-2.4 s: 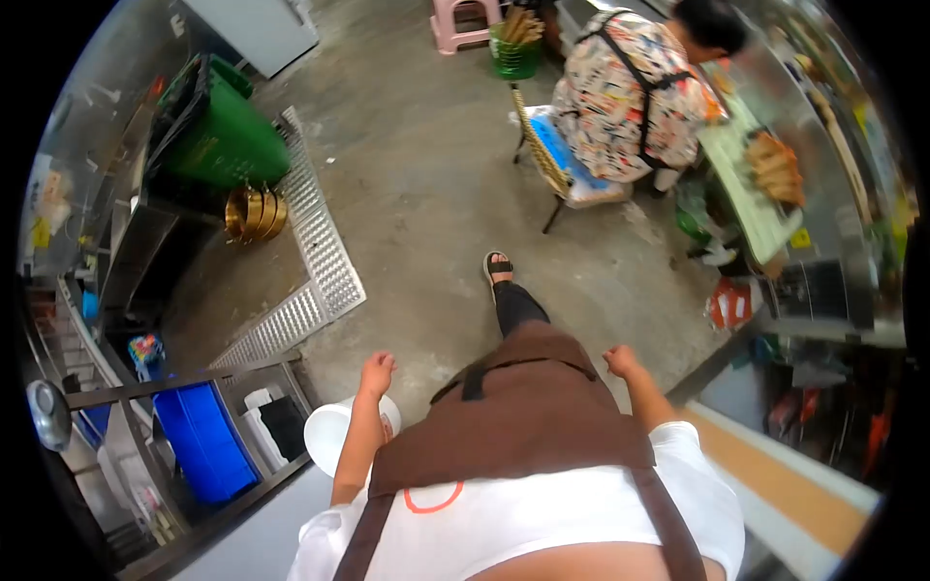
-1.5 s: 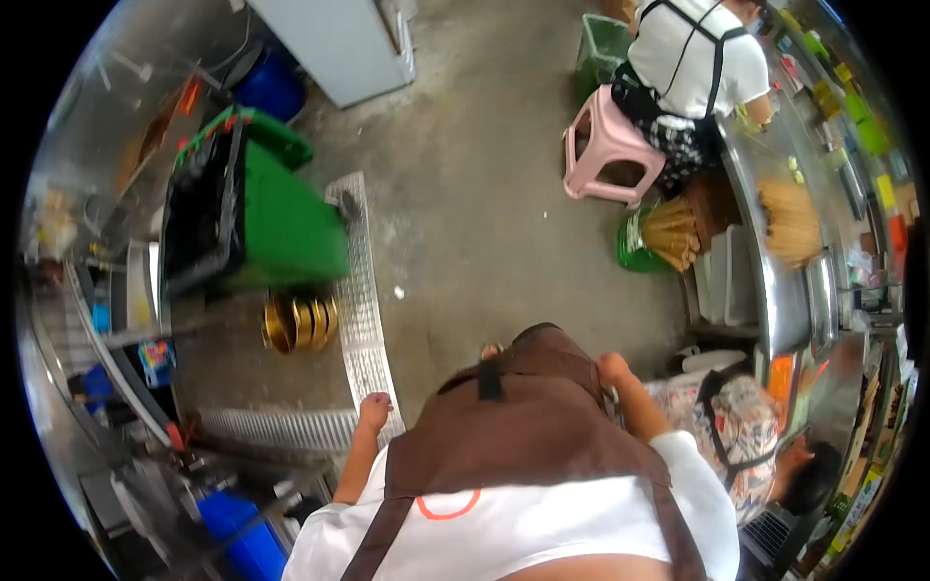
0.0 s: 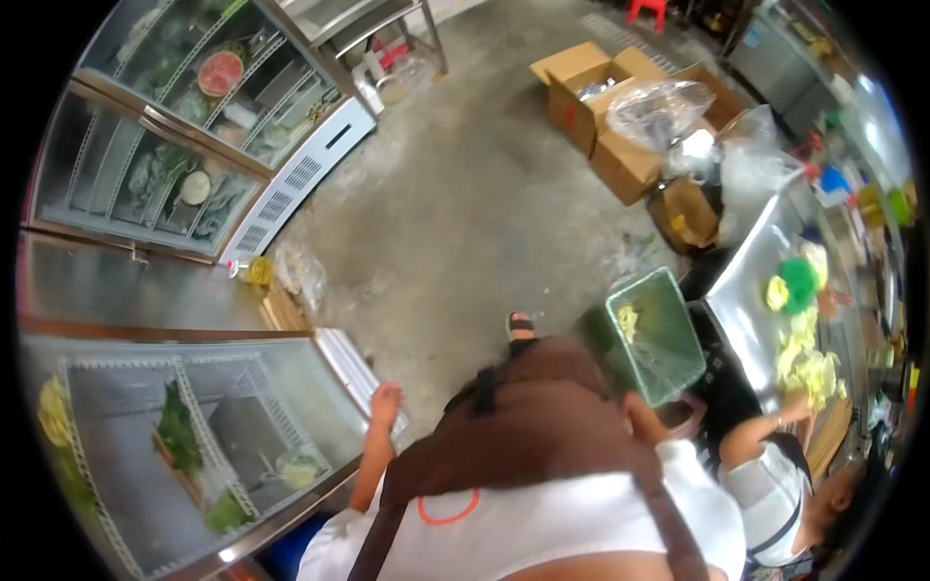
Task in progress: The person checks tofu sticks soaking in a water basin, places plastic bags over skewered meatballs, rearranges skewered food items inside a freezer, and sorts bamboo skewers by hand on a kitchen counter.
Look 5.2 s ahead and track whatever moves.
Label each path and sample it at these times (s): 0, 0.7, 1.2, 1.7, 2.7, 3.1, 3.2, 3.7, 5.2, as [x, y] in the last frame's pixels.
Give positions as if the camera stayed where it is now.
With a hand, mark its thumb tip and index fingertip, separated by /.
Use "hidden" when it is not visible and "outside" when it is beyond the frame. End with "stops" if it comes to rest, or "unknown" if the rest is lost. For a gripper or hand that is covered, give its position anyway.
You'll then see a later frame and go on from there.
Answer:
left hand: [395, 388]/[398, 389] [362, 197]/[361, 199] [416, 44]/[417, 47] [434, 8]/[434, 11] outside outside outside outside [849, 101]/[850, 103]
right hand: [611, 408]/[616, 404] [546, 157]/[550, 158] [562, 75]/[566, 79] [566, 25]/[570, 27] outside [657, 6]/[657, 9] [666, 3]/[663, 5] [691, 44]/[688, 45] [841, 149]/[839, 149]

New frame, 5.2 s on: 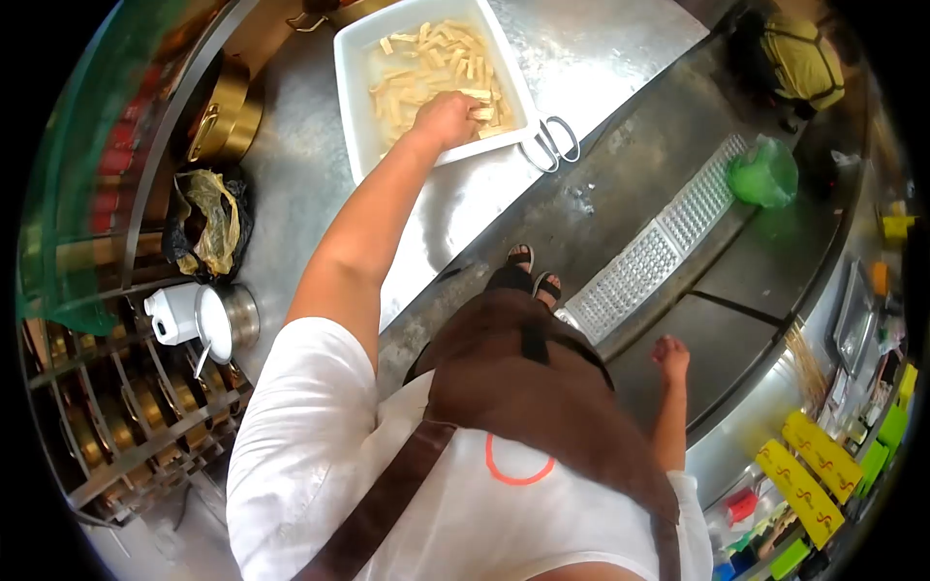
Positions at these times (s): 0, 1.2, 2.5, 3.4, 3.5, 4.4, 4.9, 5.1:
loose bunch of bamboo skewers: [804, 359] [804, 359] [807, 359] [795, 369] [789, 376] [798, 111] outside outside
pale soaked tofu stick piece: [478, 105] [464, 85] hidden hidden hidden hidden hidden hidden
left hand: [475, 120]/[476, 112] [460, 86]/[468, 86] [460, 93]/[437, 98] [484, 94]/[478, 100] [483, 95]/[477, 100] [787, 78]/[773, 56] outside outside
right hand: [664, 339]/[659, 341] [636, 325]/[631, 331] [821, 337]/[816, 374] [813, 353]/[810, 359] [812, 353]/[809, 359] [810, 136]/[806, 135] [762, 6]/[756, 11] outside

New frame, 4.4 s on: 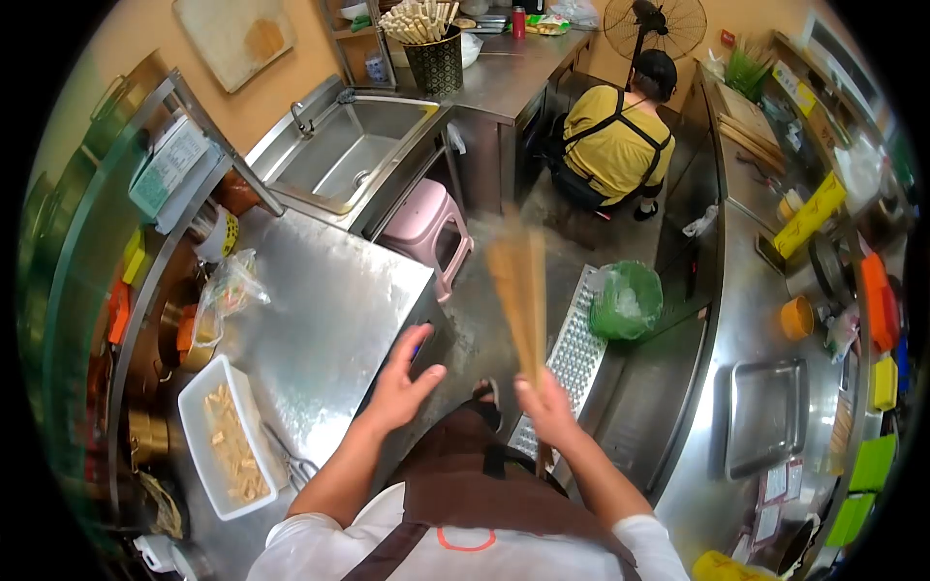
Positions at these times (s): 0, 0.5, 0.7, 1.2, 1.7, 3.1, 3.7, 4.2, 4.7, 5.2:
loose bunch of bamboo skewers: [527, 334] [379, 138] [360, 146] [372, 131] [383, 102] [372, 84] [360, 132] [355, 209] [354, 243] [341, 219]
thick banded bundle of bamboo skewers: hidden hidden outside outside outside outside outside [327, 185] [316, 238] [316, 238]
thin banded bundle of bamboo skewers: hidden hidden hidden outside outside outside outside [327, 170] [316, 213] [321, 212]
left hand: [434, 366]/[425, 331] [386, 147]/[398, 159] [335, 134]/[344, 142] [341, 150]/[351, 149] [348, 131]/[361, 127] [346, 111]/[352, 111] [344, 154]/[351, 152] [338, 242]/[343, 247] [346, 304]/[351, 300] [312, 243]/[310, 244]
right hand: [525, 386]/[524, 383] [438, 215]/[444, 221] [454, 154]/[451, 160] [479, 2]/[476, 7] outside/[446, 3] outside outside [399, 165]/[394, 167] [352, 214]/[361, 217] [386, 184]/[395, 191]

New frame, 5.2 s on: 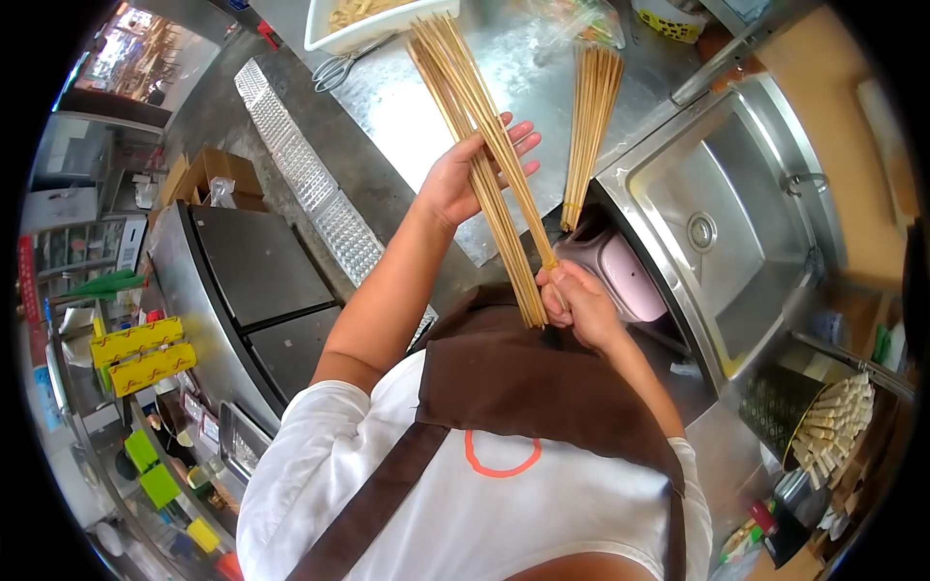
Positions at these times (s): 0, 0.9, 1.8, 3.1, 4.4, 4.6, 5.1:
loose bunch of bamboo skewers: [481, 182] [498, 184] [504, 185] [500, 166] [490, 192] [489, 193] [473, 195]
thin banded bundle of bamboo skewers: [498, 150] [521, 175] [577, 154] [536, 143] [521, 191] [518, 205] [499, 225]
left hand: [484, 125]/[511, 119] [498, 130]/[517, 126] [504, 146]/[515, 151] [521, 130]/[521, 138] [493, 144]/[503, 148] [491, 148]/[499, 153] [481, 159]/[483, 168]
right hand: [557, 270]/[543, 279] [572, 283]/[558, 281] [585, 254]/[583, 269] [572, 252]/[569, 262] [582, 268]/[562, 253] [574, 272]/[562, 260] [549, 290]/[547, 280]

